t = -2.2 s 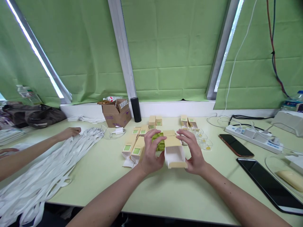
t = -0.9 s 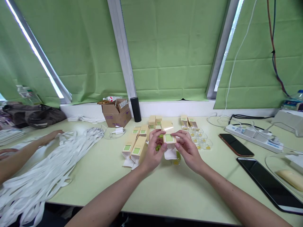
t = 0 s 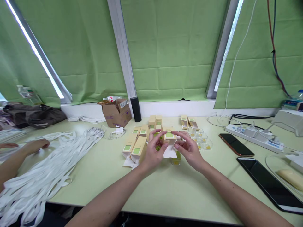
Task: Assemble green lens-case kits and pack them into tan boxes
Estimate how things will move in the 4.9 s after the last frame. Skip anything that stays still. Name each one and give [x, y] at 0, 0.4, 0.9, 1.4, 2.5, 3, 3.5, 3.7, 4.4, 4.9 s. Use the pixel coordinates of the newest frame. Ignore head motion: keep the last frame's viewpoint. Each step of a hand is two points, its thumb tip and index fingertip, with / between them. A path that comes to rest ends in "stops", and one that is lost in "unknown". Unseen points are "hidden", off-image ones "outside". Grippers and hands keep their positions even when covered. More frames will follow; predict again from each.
small tan cardboard box: [170, 140] [170, 140] [172, 139] [168, 139] [166, 138] [167, 138] [168, 138] [167, 137] [169, 124] [164, 126]
left hand: [168, 143]/[167, 133] [169, 143]/[168, 134] [170, 153]/[168, 130] [168, 146]/[167, 131] [165, 143]/[163, 133] [168, 146]/[165, 134] [168, 144]/[165, 135] [168, 144]/[165, 137] [168, 145]/[165, 130] [163, 138]/[164, 128]
right hand: [174, 144]/[172, 133] [173, 142]/[172, 135] [175, 139]/[174, 132] [175, 142]/[172, 133] [172, 147]/[169, 136] [172, 146]/[171, 135] [173, 145]/[170, 136] [174, 144]/[170, 137] [172, 147]/[166, 137] [171, 157]/[162, 148]

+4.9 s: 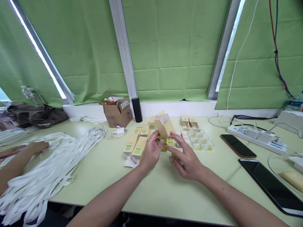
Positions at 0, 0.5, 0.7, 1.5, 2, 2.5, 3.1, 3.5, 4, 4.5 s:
small tan cardboard box: [165, 127] [162, 132] [159, 131] [170, 139] [174, 150] [176, 154] [175, 155] stops
clear lens-case kit with green lid: [176, 159] [176, 159] [176, 159] [182, 138] [182, 139] [183, 137] [182, 138] [177, 141] [176, 142] [173, 149]
left hand: [164, 139]/[165, 129] [163, 136]/[158, 131] [162, 137]/[156, 131] [168, 147]/[164, 137] [172, 155]/[169, 144] [175, 156]/[170, 142] [171, 149]/[173, 142] [170, 150]/[172, 137] [164, 153]/[170, 135] [164, 154]/[169, 135]
right hand: [173, 157]/[163, 148] [176, 156]/[172, 159] [176, 154]/[173, 149] [184, 139]/[183, 134] [186, 141]/[183, 135] [187, 137]/[185, 132] [186, 138]/[183, 134] [181, 140]/[178, 136] [177, 144]/[175, 139] [174, 150]/[174, 147]

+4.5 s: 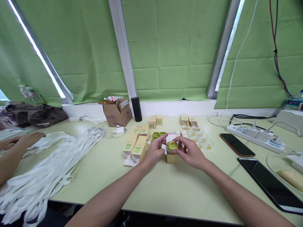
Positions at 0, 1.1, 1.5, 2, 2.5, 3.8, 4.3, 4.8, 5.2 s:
left hand: [164, 153]/[169, 134] [166, 153]/[169, 134] [166, 149]/[169, 134] [171, 148]/[168, 135] [170, 149]/[167, 137] [170, 150]/[168, 148] [163, 149]/[167, 147] [167, 153]/[169, 153] [167, 154]/[168, 156]
right hand: [174, 149]/[173, 146] [172, 149]/[172, 154] [178, 142]/[174, 142] [181, 146]/[179, 138] [175, 146]/[177, 140] [176, 147]/[175, 145] [177, 149]/[176, 150] [178, 152]/[176, 154] [178, 153]/[178, 157]

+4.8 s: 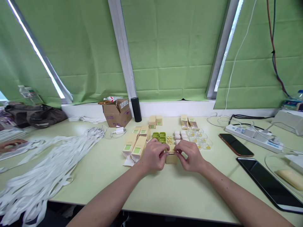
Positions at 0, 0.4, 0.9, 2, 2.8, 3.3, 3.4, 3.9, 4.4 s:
small tan cardboard box: [171, 156] [171, 156] [171, 155] [171, 153] [173, 152] [171, 134] [166, 125] [161, 124] [159, 120]
left hand: [167, 153]/[169, 153] [167, 154]/[167, 156] [164, 151]/[168, 150] [161, 149]/[165, 153] [174, 158]/[175, 144] [167, 141]/[174, 129] [163, 130]/[169, 119] [158, 127]/[162, 122] [163, 133]/[163, 128]
right hand: [177, 152]/[175, 154] [178, 153]/[177, 157] [178, 155]/[178, 156] [181, 150]/[179, 146] [184, 147]/[180, 145] [183, 146]/[178, 142] [182, 146]/[178, 141] [180, 147]/[176, 142] [179, 147]/[175, 142]

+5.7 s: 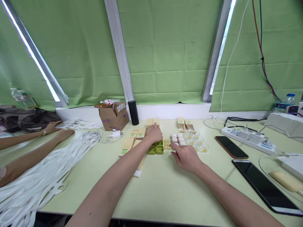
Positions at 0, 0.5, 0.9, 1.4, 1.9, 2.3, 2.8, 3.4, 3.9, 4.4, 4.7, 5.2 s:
green plastic lid: [160, 149] [160, 149] [160, 149] [160, 149] [167, 147] [167, 149] [165, 145] [168, 148] [161, 141] [157, 140] stops
left hand: [161, 134]/[159, 128] [153, 134]/[155, 134] [155, 154]/[155, 156] [151, 156]/[157, 157] [160, 153]/[163, 154] [162, 153]/[167, 146] [162, 144]/[163, 147] [164, 148]/[164, 140] [162, 146]/[162, 136] [154, 140]/[158, 135] [155, 141]/[157, 134] [156, 142]/[157, 134]
right hand: [175, 153]/[171, 147] [172, 156]/[171, 157] [172, 158]/[171, 161] [172, 156]/[170, 155] [169, 153]/[168, 143] [168, 152]/[167, 145] [167, 153]/[166, 151] [169, 149]/[168, 145] [172, 146]/[170, 149] [174, 157]/[169, 156] [176, 158]/[169, 155] [176, 156]/[168, 153]

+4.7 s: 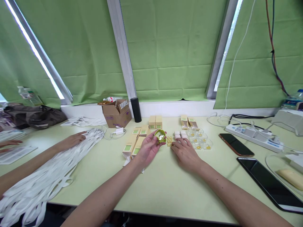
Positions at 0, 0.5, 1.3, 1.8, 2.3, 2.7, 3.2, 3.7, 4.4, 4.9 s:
green plastic lid: [160, 136] [161, 137] [162, 137] [164, 139] [167, 141] [168, 142] [169, 145] [170, 147] [170, 147] [167, 143]
small yellow plastic lens holder: [169, 144] [169, 144] [172, 144] [177, 141] [176, 139] [175, 141] [173, 145] [172, 147] [173, 148] [170, 143]
left hand: [159, 137]/[160, 130] [160, 138]/[160, 131] [162, 139]/[160, 131] [165, 142]/[163, 133] [168, 146]/[164, 136] [169, 147]/[164, 136] [173, 153]/[167, 140] [174, 155]/[168, 141] [175, 156]/[169, 142] [170, 150]/[166, 138]
right hand: [179, 154]/[172, 151] [179, 152]/[171, 150] [175, 142]/[171, 143] [179, 136]/[177, 143] [179, 137]/[176, 140] [173, 143]/[175, 140] [175, 145]/[172, 145] [175, 146]/[172, 147] [174, 147]/[171, 149] [175, 149]/[172, 140]

